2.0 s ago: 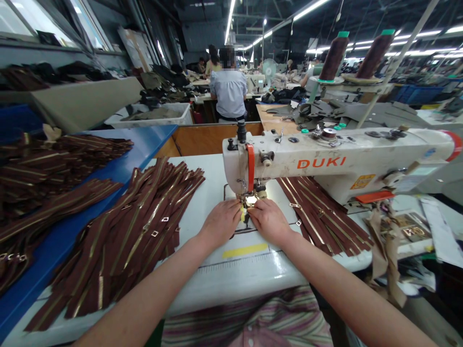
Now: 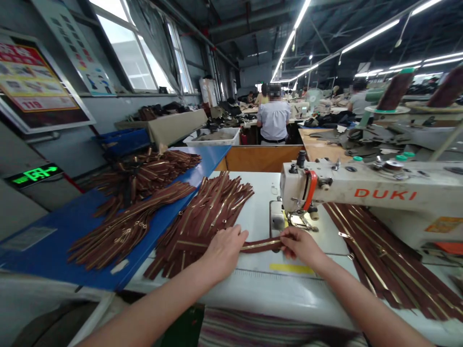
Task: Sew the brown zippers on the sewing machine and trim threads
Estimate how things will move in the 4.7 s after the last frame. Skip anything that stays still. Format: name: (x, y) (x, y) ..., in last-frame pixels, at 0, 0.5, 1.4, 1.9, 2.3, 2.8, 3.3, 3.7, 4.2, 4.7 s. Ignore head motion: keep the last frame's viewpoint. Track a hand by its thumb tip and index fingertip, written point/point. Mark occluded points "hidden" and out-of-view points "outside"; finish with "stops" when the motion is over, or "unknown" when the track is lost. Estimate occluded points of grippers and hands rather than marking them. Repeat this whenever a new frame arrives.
brown zipper with gold teeth: (235, 248) (226, 255) (227, 256) (228, 256) (243, 284) (279, 299) (281, 294) (288, 290) (288, 289) (293, 288)
left hand: (231, 244)/(244, 243) (283, 242)/(286, 244) (279, 240)/(286, 244) (280, 244)/(287, 244) (284, 243)/(288, 254) (285, 248)/(292, 248) (285, 248)/(292, 244) (289, 240)/(294, 237) (287, 240)/(293, 234) (288, 236)/(294, 230)
right hand: (275, 239)/(282, 240) (287, 230)/(285, 234) (295, 236)/(293, 241) (294, 236)/(293, 240) (292, 234)/(292, 236) (291, 231)/(291, 234) (295, 228)/(291, 229) (297, 245)/(290, 244) (296, 246)/(290, 248) (298, 241)/(296, 248)

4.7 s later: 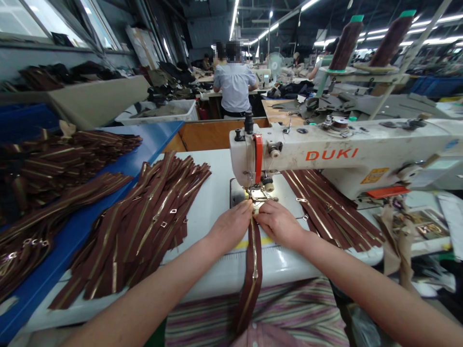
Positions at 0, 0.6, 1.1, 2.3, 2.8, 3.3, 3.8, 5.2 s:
brown zipper with gold teeth: (254, 264) (255, 260) (255, 258) (252, 258) (265, 257) (260, 250) (261, 254) (258, 256)
left hand: (248, 215)/(255, 207) (248, 211)/(255, 207) (249, 210)/(255, 211) (247, 217)/(253, 210) (250, 280)/(264, 263) (262, 267)/(270, 250) (259, 265)/(269, 252) (255, 253)/(264, 247)
right hand: (257, 218)/(257, 225) (256, 215)/(256, 220) (256, 213)/(256, 218) (257, 215)/(254, 217) (272, 239)/(264, 243) (269, 239)/(257, 238) (270, 239)/(259, 235) (264, 248)/(259, 244)

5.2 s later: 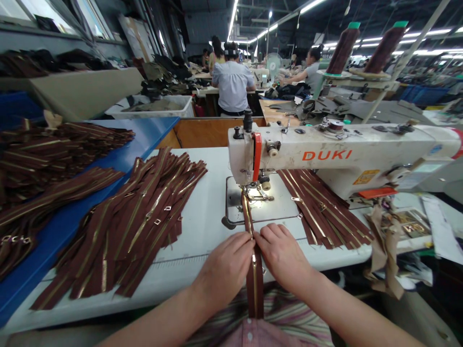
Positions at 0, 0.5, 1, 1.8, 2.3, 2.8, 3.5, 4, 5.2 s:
brown zipper with gold teeth: (253, 254) (254, 256) (254, 256) (254, 254) (253, 249) (250, 240) (244, 214) (225, 255) (109, 218)
left hand: (251, 250)/(259, 245) (248, 237)/(254, 234) (249, 236)/(256, 234) (248, 238)/(255, 234) (248, 229)/(254, 227) (245, 211)/(249, 212) (241, 207)/(247, 204) (231, 261)/(232, 238) (132, 177)/(133, 189)
right hand: (259, 246)/(254, 242) (265, 240)/(257, 238) (262, 243)/(258, 244) (260, 242)/(254, 238) (259, 232)/(255, 231) (254, 214)/(253, 215) (251, 206)/(251, 209) (252, 210)/(248, 210) (306, 207)/(303, 206)

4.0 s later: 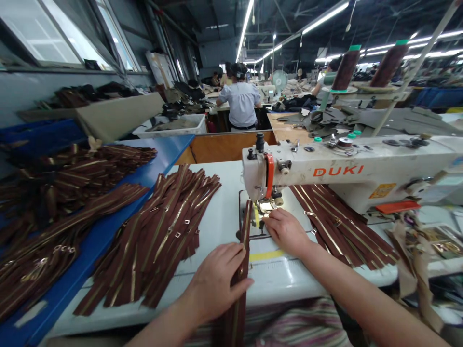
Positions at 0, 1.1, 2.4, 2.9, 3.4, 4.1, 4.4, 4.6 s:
brown zipper with gold teeth: (241, 270) (139, 231) hidden hidden hidden hidden hidden hidden
brown zipper with gold teeth: hidden (317, 219) hidden (316, 249) (253, 252) (252, 227) (252, 225) (253, 221)
left hand: (247, 276)/(247, 253) (158, 194)/(158, 204) unknown
right hand: (266, 223)/(261, 223) (320, 220)/(316, 220) unknown

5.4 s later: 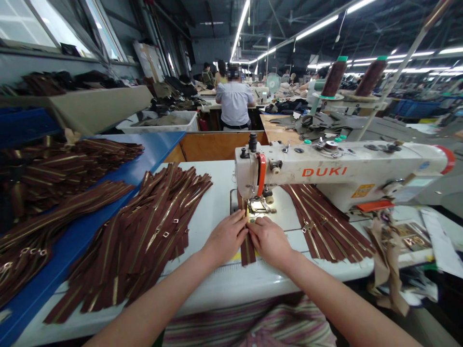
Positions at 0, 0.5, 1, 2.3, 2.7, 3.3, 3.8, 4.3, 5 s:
brown zipper with gold teeth: (245, 222) (246, 221) (246, 217) (249, 211) (250, 211) (251, 212) stops
left hand: (245, 229)/(250, 219) (248, 228)/(251, 221) (248, 225)/(252, 219) (251, 221)/(253, 215) (252, 221)/(254, 215) (252, 223)/(255, 216) (253, 233)/(253, 217) (253, 258)/(260, 248) (252, 261)/(261, 252)
right hand: (251, 230)/(248, 232) (258, 220)/(253, 222) (249, 203)/(249, 203) (250, 199)/(248, 198) (250, 198)/(249, 199) (251, 199)/(250, 201) (268, 203)/(263, 205) (266, 249)/(257, 246) (263, 253)/(256, 250)

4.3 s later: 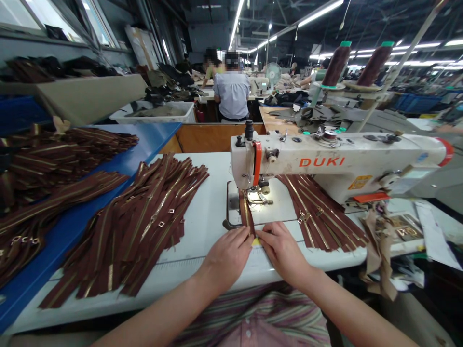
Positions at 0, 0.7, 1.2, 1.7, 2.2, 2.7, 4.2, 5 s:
brown zipper with gold teeth: (245, 206) (246, 206) (246, 206) (246, 207) (245, 205) (245, 205) (244, 194) (245, 194)
left hand: (248, 247)/(255, 238) (246, 250)/(256, 242) (245, 246)/(255, 240) (245, 246)/(255, 240) (245, 246)/(255, 239) (246, 245)/(254, 239) (243, 211)/(247, 205) (242, 207)/(246, 204)
right hand: (261, 239)/(252, 236) (258, 242)/(251, 239) (263, 248)/(252, 242) (254, 218)/(249, 217) (252, 221)/(249, 222) (250, 223)/(249, 221) (250, 208)/(250, 211) (251, 208)/(251, 213)

